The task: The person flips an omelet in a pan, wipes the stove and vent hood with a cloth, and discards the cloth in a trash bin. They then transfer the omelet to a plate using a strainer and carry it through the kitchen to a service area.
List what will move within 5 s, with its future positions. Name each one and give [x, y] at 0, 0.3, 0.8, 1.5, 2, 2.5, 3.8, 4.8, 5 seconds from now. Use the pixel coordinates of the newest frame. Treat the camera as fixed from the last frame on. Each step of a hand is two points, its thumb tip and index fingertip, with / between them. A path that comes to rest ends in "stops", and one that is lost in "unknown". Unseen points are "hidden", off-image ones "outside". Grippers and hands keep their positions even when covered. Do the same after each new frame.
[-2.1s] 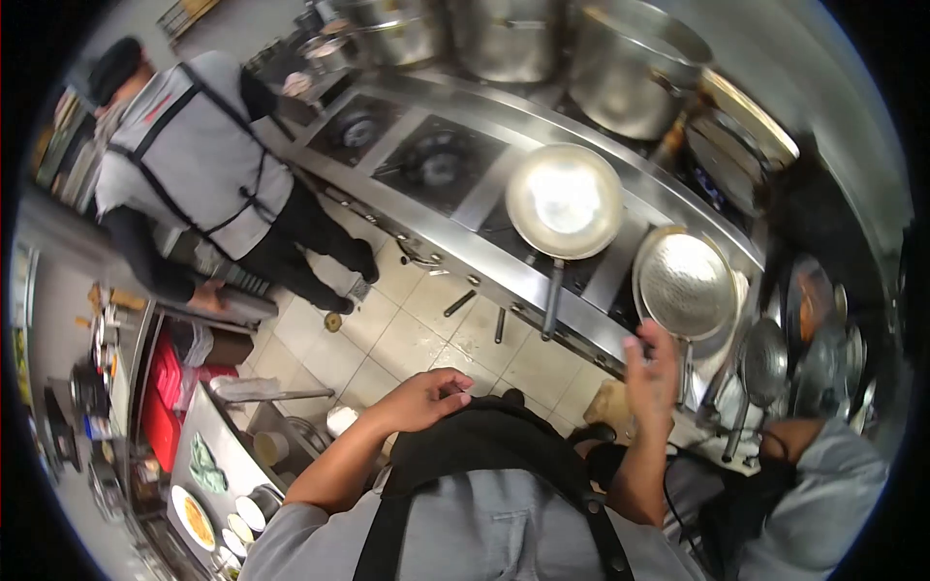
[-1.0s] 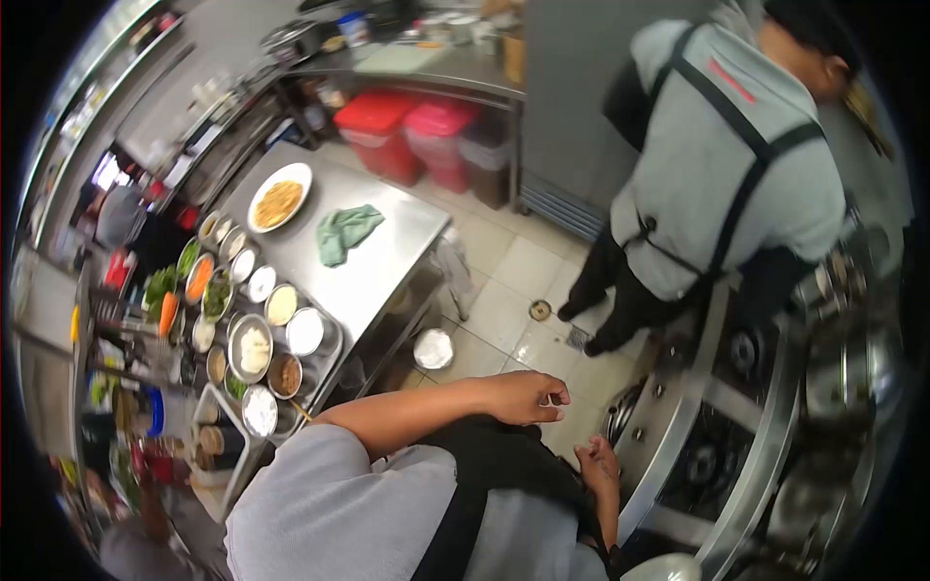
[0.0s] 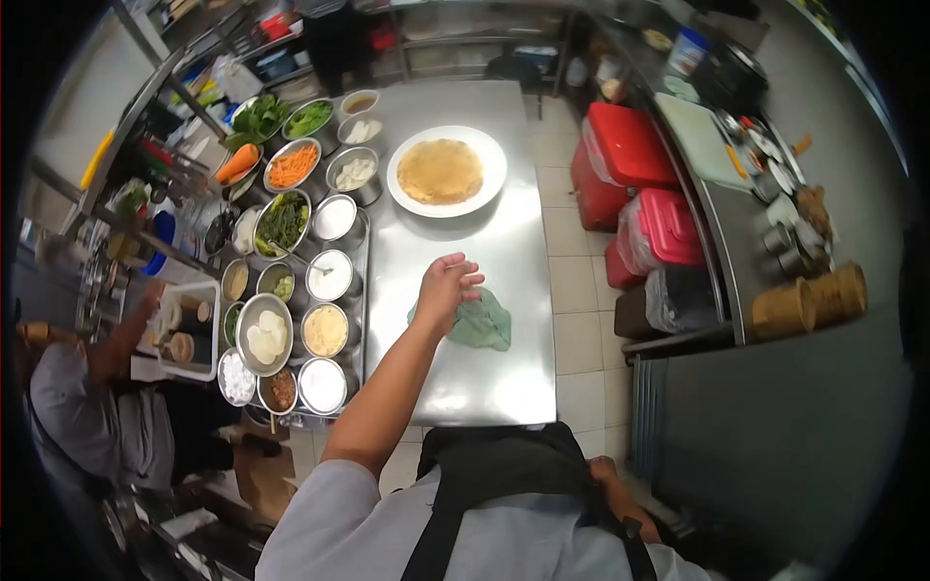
round white plate with omelet: [446, 171] [448, 170] [446, 181] [469, 109] [477, 39] [454, 17] [290, 44] [200, 89] [187, 94]
left hand: [464, 259]/[462, 254] [464, 202]/[458, 208] [468, 215]/[449, 212] [493, 129]/[465, 129] [492, 43]/[472, 46] [469, 21]/[454, 24] [296, 43]/[288, 50] [193, 94]/[191, 98] [182, 99]/[180, 103]
right hand: [586, 459]/[587, 462] [618, 357]/[619, 364] [644, 313]/[647, 319] [595, 122]/[599, 128] [565, 86]/[565, 90] outside/[482, 6] [307, 28]/[303, 33] [213, 74]/[212, 79] [201, 81]/[199, 85]

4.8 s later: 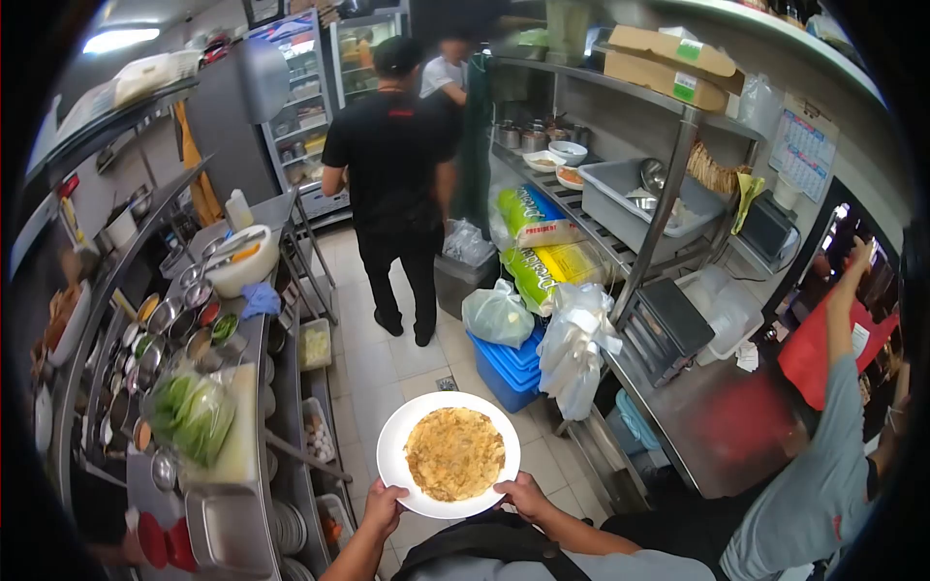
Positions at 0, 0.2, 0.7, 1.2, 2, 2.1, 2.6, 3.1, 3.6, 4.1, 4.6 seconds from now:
round white plate with omelet: [449, 455] [439, 382] [434, 288] [474, 246] [522, 335] [518, 328] [478, 259] [481, 235] [496, 236] [511, 266] [601, 311]
left hand: [406, 486]/[404, 465] [397, 427]/[396, 410] [397, 320]/[402, 311] [433, 253]/[445, 253] [380, 325]/[378, 328] [382, 317]/[378, 322] [480, 201]/[486, 203] [508, 172]/[512, 175] [560, 166]/[563, 175] [568, 175]/[571, 183] [494, 278]/[497, 286]
right hand: [495, 481]/[488, 472] [481, 419]/[473, 413] [465, 331]/[462, 328] [476, 302]/[480, 300] [499, 366]/[518, 368] [495, 356]/[513, 359] [455, 270]/[471, 277] [466, 252]/[480, 257] [466, 244]/[479, 253] [476, 271]/[485, 277] [520, 312]/[530, 323]

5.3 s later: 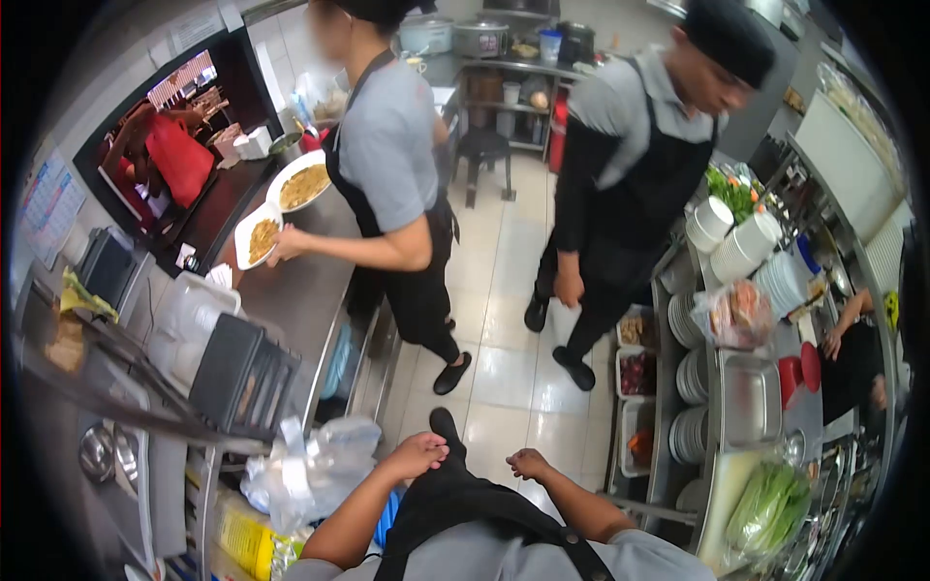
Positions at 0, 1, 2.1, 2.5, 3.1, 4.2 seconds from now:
left hand: [443, 447]/[442, 441] [485, 222]/[484, 226] [520, 133]/[518, 136] [586, 102]/[586, 104] [613, 90]/[613, 92] [706, 133]/[706, 135]
right hand: [505, 457]/[511, 462] [547, 286]/[548, 292] [605, 144]/[606, 150] [609, 116]/[611, 123] [640, 110]/[645, 117] [746, 169]/[752, 173]

